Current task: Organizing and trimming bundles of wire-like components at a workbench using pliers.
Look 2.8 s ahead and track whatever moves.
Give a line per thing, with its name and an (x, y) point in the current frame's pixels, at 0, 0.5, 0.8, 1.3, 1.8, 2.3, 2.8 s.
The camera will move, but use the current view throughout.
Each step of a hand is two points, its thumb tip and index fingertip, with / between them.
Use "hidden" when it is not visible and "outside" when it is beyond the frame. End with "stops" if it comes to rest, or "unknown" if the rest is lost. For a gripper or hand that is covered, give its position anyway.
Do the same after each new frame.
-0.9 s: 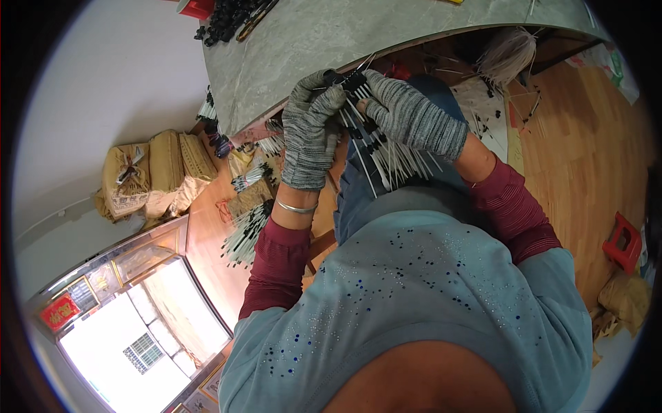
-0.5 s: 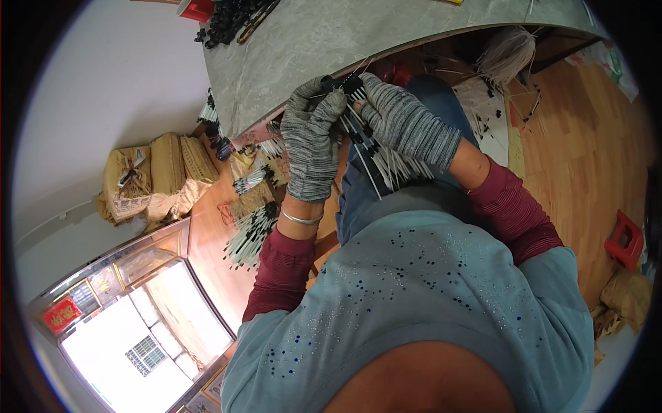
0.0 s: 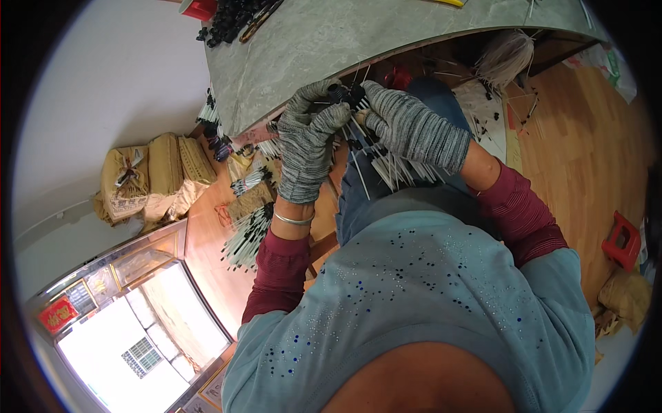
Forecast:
umbrella rib bundle with black hub: (372, 142) (375, 148) (377, 147) (380, 150) (380, 144) (384, 142) (389, 145)
left hand: (348, 117)/(339, 96) (347, 124)/(357, 97) (350, 127)/(356, 101) (368, 150)/(369, 111) (362, 132)/(365, 105) (367, 131)/(371, 101) (371, 143)/(379, 111)
right hand: (375, 131)/(373, 102) (378, 131)/(381, 118) (379, 136)/(382, 125) (387, 140)/(382, 139) (385, 137)/(367, 132) (383, 133)/(370, 122) (395, 150)/(383, 148)

